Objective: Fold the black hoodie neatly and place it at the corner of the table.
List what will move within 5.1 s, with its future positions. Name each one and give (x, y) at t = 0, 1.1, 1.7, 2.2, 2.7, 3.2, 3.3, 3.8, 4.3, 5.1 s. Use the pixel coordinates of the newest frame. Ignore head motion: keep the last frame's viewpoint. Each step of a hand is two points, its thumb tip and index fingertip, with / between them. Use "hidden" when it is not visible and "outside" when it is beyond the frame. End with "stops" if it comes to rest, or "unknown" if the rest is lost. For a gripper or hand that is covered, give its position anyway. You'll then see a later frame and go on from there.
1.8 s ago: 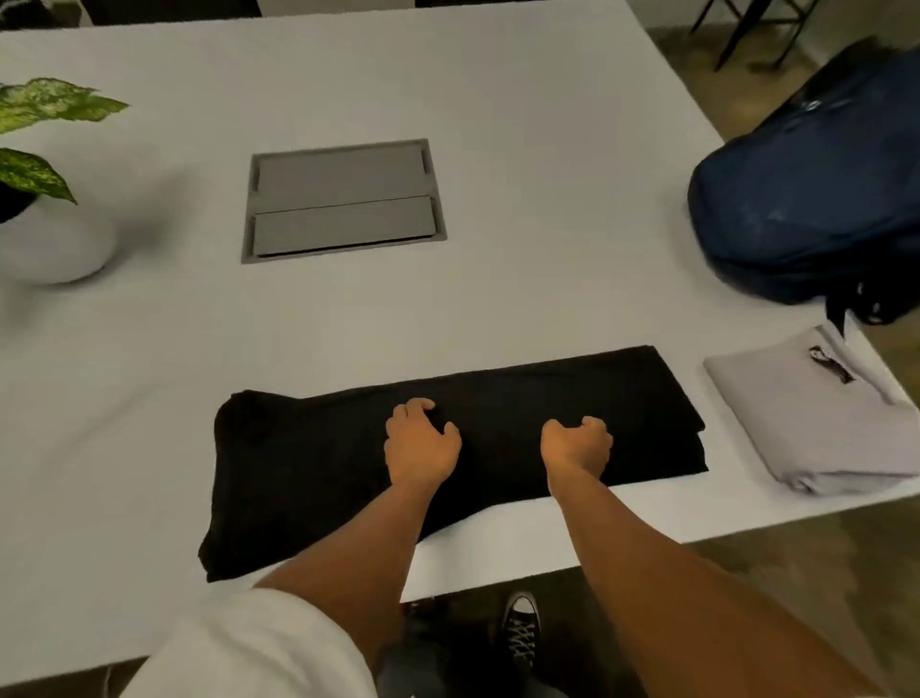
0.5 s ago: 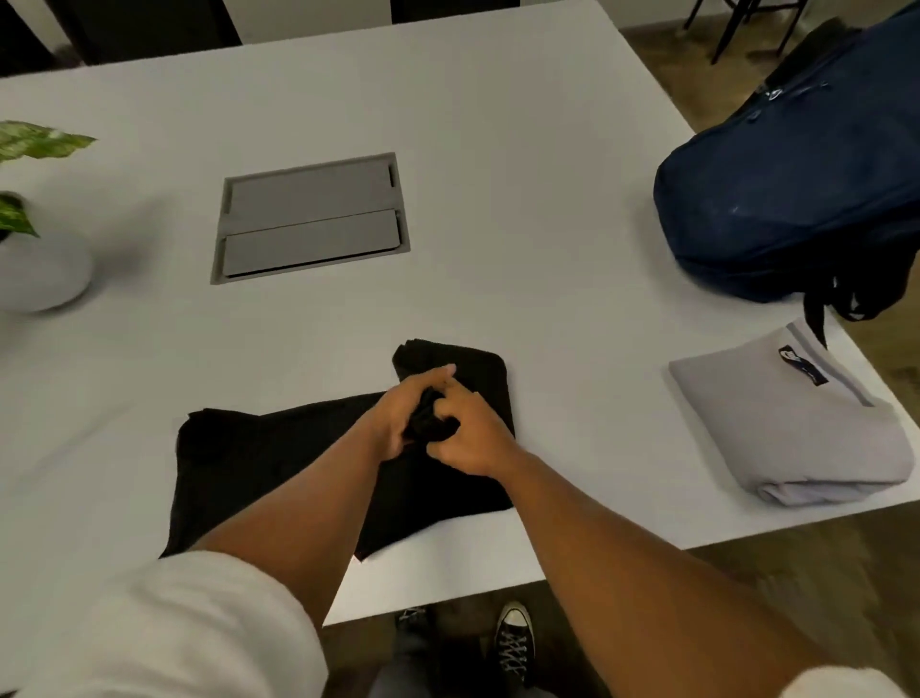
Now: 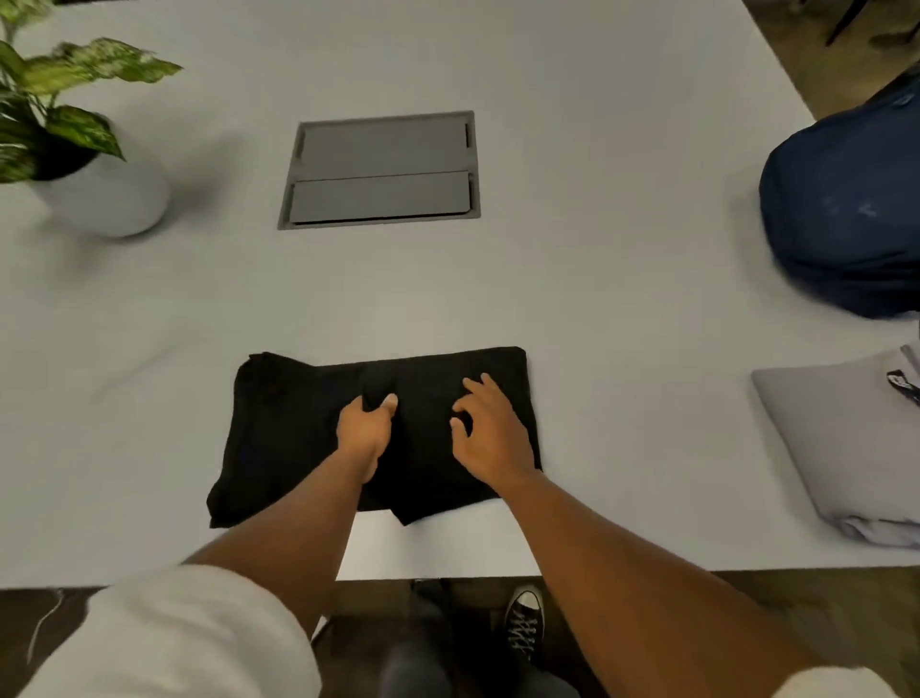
black hoodie: (381, 432) (377, 434) (376, 434) (381, 437) (375, 435) (321, 430) (303, 436) (252, 453) (261, 442) (269, 442)
left hand: (389, 393)/(381, 397) (439, 399)/(418, 359) (440, 403)/(409, 361) (430, 406)/(390, 373) (435, 407)/(395, 371) (389, 334)/(409, 381) (354, 324)/(386, 377) (225, 418)/(227, 423) (196, 409)/(162, 396) (261, 422)/(220, 398)
right hand: (453, 419)/(454, 408) (453, 390)/(483, 353) (451, 418)/(453, 386) (467, 402)/(506, 373) (498, 399)/(537, 396) (377, 369)/(386, 375) (335, 376)/(343, 377) (253, 425)/(243, 404) (262, 418)/(277, 379) (281, 426)/(294, 381)

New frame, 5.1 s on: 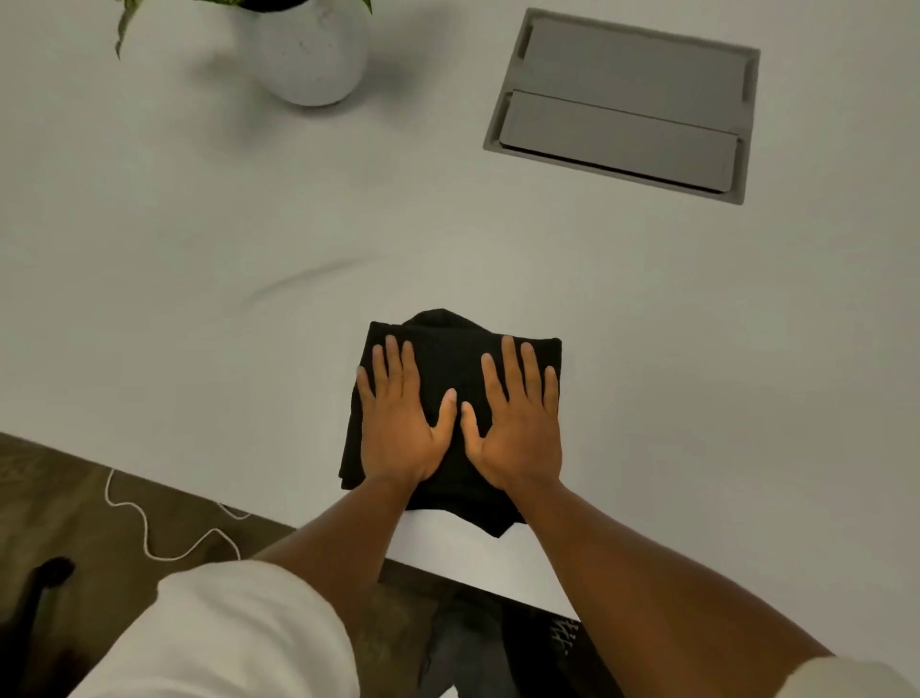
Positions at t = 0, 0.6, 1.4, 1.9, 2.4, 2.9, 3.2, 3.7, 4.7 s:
black hoodie: (453, 417) (456, 421) (453, 418) (471, 429) (499, 431) (618, 321) (757, 257) (645, 380) (646, 362)
left hand: (448, 392)/(403, 346) (446, 404)/(423, 356) (436, 380)/(370, 357) (451, 393)/(400, 355) (540, 328)/(472, 373) (619, 279)/(616, 285) (719, 265)/(709, 263) (601, 328)/(559, 324) (625, 313)/(609, 274)
right hand: (472, 404)/(494, 355) (476, 407)/(516, 362) (462, 411)/(494, 362) (488, 425)/(550, 384) (529, 409)/(555, 386) (624, 370)/(644, 286) (719, 348)/(755, 245) (664, 408)/(661, 377) (689, 327)/(705, 310)

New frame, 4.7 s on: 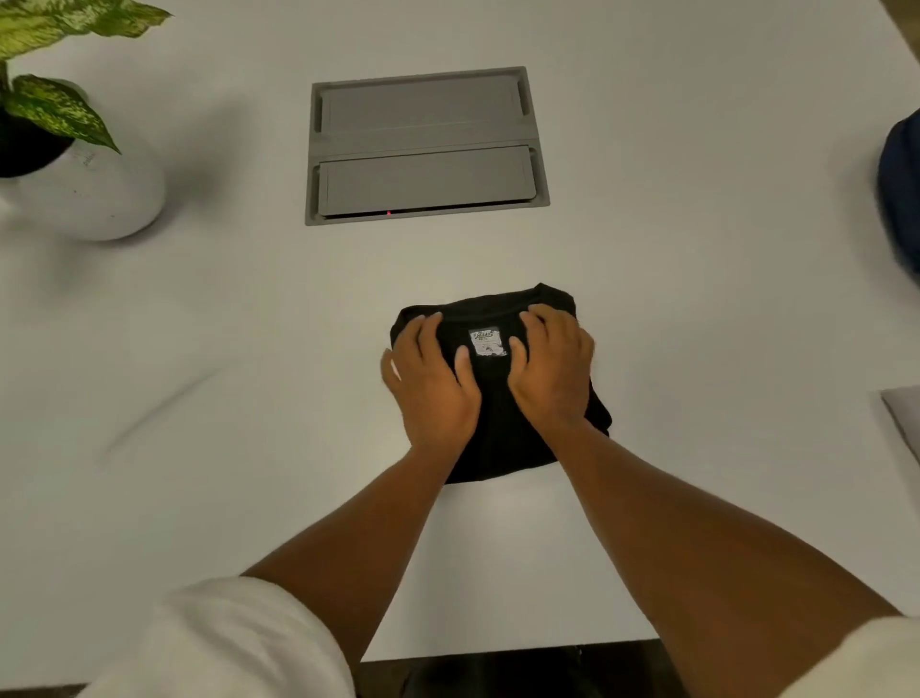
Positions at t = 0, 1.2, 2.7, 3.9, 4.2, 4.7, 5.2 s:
black hoodie: (494, 383) (498, 384) (506, 398) (897, 364) outside outside outside
left hand: (457, 347)/(432, 317) (474, 372)/(454, 334) (495, 478)/(485, 421) (854, 318)/(903, 286) outside outside outside
right hand: (521, 338)/(531, 318) (506, 343)/(528, 306) (502, 451)/(522, 390) outside outside outside outside

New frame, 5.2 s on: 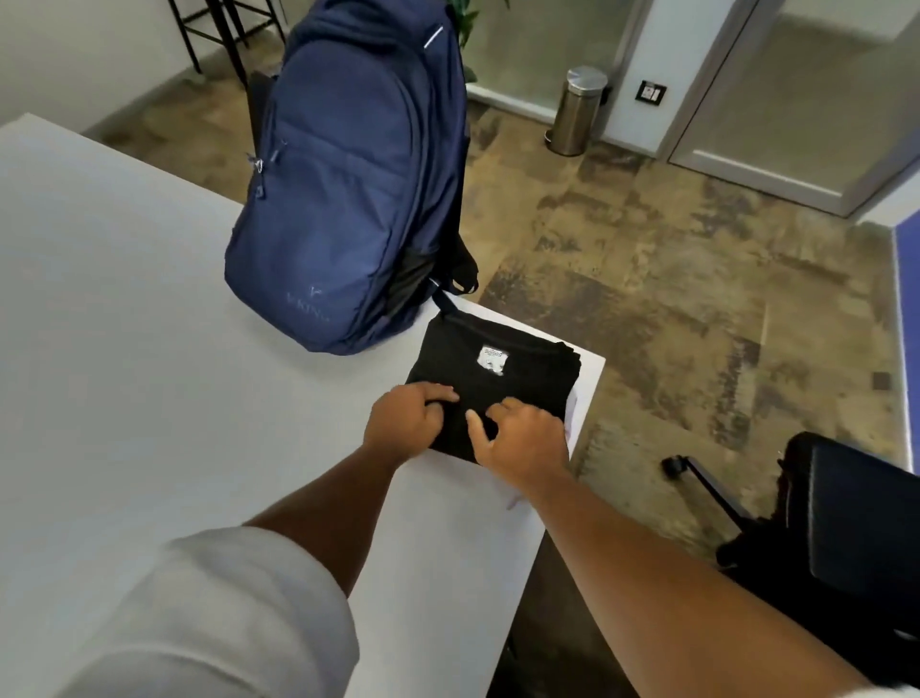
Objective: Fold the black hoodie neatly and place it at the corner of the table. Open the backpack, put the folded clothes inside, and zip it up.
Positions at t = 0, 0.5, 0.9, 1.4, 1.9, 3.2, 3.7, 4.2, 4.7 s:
black hoodie: (492, 389) (487, 398) (484, 398) (487, 402) (486, 397) (461, 377) stops
navy blue backpack: (352, 180) (352, 180) (352, 180) (352, 180) (352, 180) (352, 180) (341, 184) (258, 231) (135, 337)
left hand: (433, 406)/(453, 389) (480, 378)/(466, 343) (476, 374)/(435, 344) (469, 389)/(452, 362) (454, 408)/(425, 385) (428, 103)/(377, 88) (402, 56)/(352, 94) (152, 138)/(142, 127) outside
right hand: (474, 418)/(490, 427) (497, 393)/(519, 363) (495, 391)/(521, 360) (496, 407)/(517, 373) (489, 410)/(531, 386) (432, 111)/(470, 55) (410, 128)/(383, 117) (323, 86)/(326, 36) (206, 248)/(179, 120)

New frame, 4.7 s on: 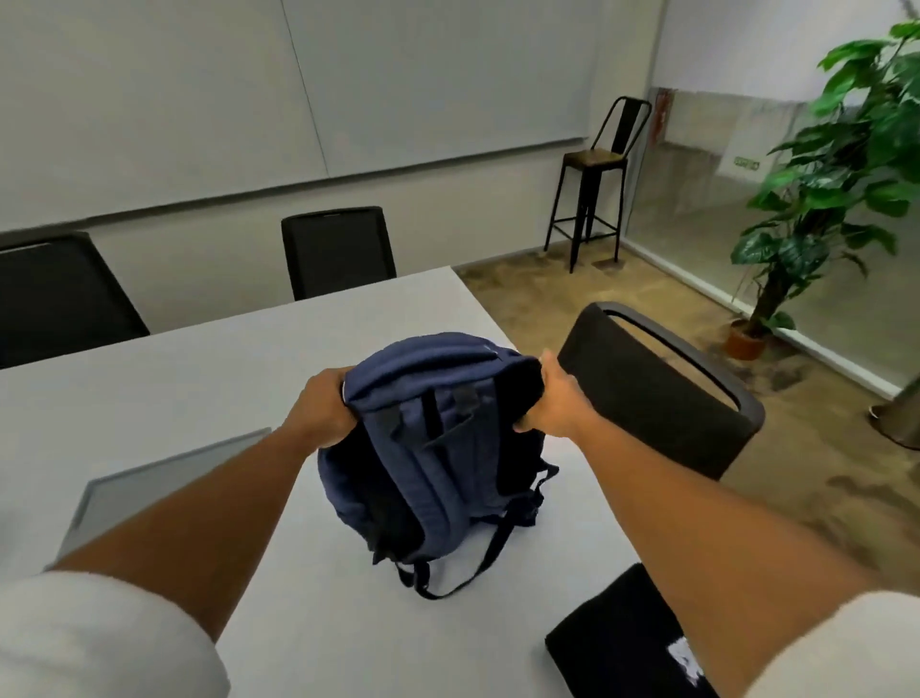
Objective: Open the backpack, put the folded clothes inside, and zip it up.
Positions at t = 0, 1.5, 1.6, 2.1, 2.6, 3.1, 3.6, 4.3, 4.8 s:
navy blue backpack: (434, 446) (231, 562) (236, 574) (261, 654) (252, 658) stops
left hand: (356, 404)/(374, 390) (70, 659)/(84, 599) outside/(100, 623) outside (225, 692)/(238, 652) (296, 653)/(285, 654) (308, 664)/(297, 662) (294, 666)/(297, 674) (319, 641)/(296, 641)
right hand: (512, 434)/(540, 351) (237, 582)/(239, 544) (273, 608)/(247, 570) outside/(288, 656) (317, 641)/(329, 631) (343, 598)/(344, 590) (344, 575)/(340, 561) (339, 593)/(341, 579) (352, 613)/(350, 612)

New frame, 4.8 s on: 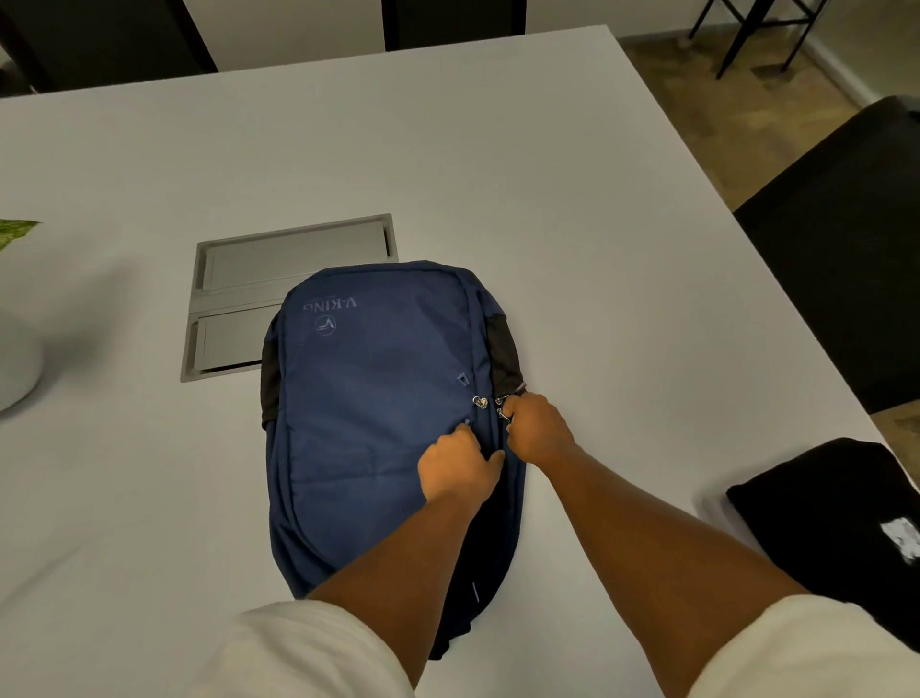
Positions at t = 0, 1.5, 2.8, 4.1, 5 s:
navy blue backpack: (391, 435) (407, 446) (398, 470) (390, 470) (388, 471)
left hand: (498, 447)/(468, 441) (502, 411)/(502, 420) (427, 567)/(405, 617) (400, 577)/(387, 576) (298, 575)/(299, 573)
right hand: (520, 426)/(515, 424) (534, 560)/(526, 557) (429, 602)/(428, 583) (443, 555)/(448, 543) (432, 541)/(481, 516)

